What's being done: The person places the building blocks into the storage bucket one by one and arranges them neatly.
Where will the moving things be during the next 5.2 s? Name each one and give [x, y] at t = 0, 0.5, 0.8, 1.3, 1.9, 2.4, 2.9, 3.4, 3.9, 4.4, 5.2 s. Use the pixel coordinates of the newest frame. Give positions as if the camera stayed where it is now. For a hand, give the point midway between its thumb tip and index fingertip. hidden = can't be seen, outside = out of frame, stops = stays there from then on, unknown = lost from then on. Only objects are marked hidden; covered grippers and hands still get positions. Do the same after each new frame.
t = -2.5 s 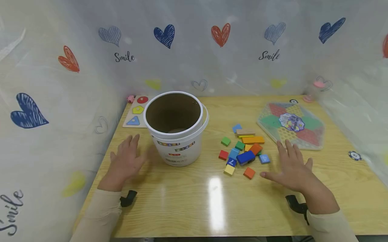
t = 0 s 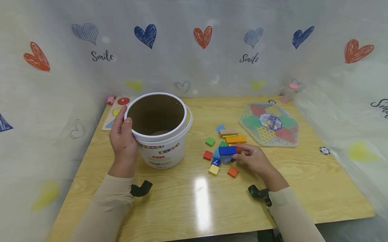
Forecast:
dark blue rectangular block: [228, 151] [202, 113] [186, 115] [181, 118] hidden hidden hidden hidden hidden hidden hidden
light blue square tile with a white mark: [246, 157] [246, 157] [246, 157] [246, 157] [246, 157] [246, 157] [245, 156] [246, 149] [203, 121] [179, 116] hidden
right hand: [232, 150] [210, 114] [192, 116] [187, 118] [216, 121] [247, 153] [245, 157] [246, 149] [204, 121] [181, 118] [235, 141]

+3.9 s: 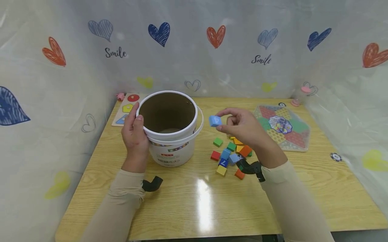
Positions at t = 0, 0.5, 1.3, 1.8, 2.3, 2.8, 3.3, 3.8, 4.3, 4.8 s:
light blue square tile with a white mark: [215, 121] [192, 116] hidden hidden hidden hidden hidden hidden hidden hidden
red-orange block: [246, 151] [246, 151] [246, 151] [249, 150] [246, 148] [248, 149] [232, 128] [194, 109] [180, 120] [167, 132]
right hand: [216, 122] [193, 117] [244, 143] [245, 149] [242, 147] [243, 148] [228, 125] [190, 106] [193, 107] [240, 135]

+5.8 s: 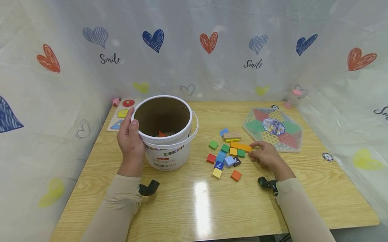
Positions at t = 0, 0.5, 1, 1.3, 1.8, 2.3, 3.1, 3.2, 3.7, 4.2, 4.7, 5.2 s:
long yellow-orange plank: [241, 147] [242, 146] [237, 131] [221, 116] [190, 114] [186, 117] hidden hidden hidden hidden hidden hidden
green square tile: [241, 153] [241, 153] [241, 153] [241, 153] [241, 153] [241, 153] [241, 153] [241, 153] [240, 150] [220, 123] [187, 116] hidden
right hand: [248, 150] [250, 147] [249, 130] [235, 116] [204, 112] [199, 114] [237, 140] [240, 146] [241, 151] [222, 125] [189, 118] [187, 117]

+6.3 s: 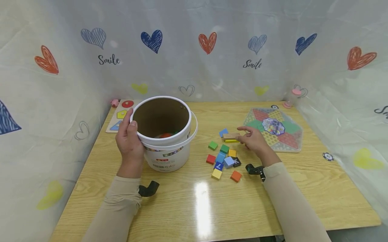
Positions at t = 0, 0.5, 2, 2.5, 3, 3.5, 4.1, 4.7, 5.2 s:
long natural wood plank: [231, 136] [231, 136] [203, 113] [183, 114] hidden hidden hidden hidden hidden
yellow rectangular block: [232, 141] [232, 141] [232, 141] [232, 141] [232, 141] [232, 141] [230, 138] [229, 131] [214, 117]
right hand: [235, 133] [235, 136] [212, 114] [193, 114] [194, 116] [227, 129] [232, 140] [230, 133] [215, 120]

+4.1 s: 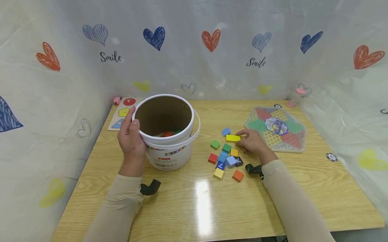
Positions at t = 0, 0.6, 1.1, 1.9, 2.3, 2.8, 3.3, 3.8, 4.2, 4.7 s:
yellow rectangular block: [233, 138] [231, 130] [217, 117] [189, 118] hidden hidden hidden hidden hidden hidden
light blue cube: [231, 161] [231, 161] [231, 161] [231, 161] [231, 161] [231, 161] [232, 161] [232, 159] [231, 152] [209, 119]
right hand: [235, 139] [232, 133] [218, 119] [192, 118] [215, 113] [236, 142] [233, 162] [232, 160] [232, 153] [210, 120]

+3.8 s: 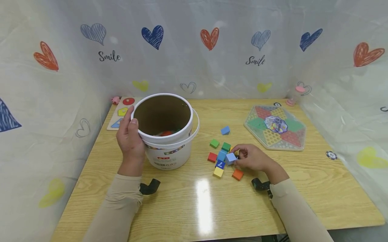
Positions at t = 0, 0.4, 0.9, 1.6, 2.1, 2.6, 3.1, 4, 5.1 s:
light blue cube: [231, 158] [230, 151] [207, 118] [187, 117] [177, 126] hidden hidden hidden hidden
golden yellow square tile: [232, 150] [232, 150] [232, 150] [232, 150] [232, 150] [232, 150] [233, 151] [217, 123] hidden
right hand: [231, 159] [231, 152] [209, 119] [189, 118] [191, 117] [222, 133] [231, 152] [213, 124] [183, 116]

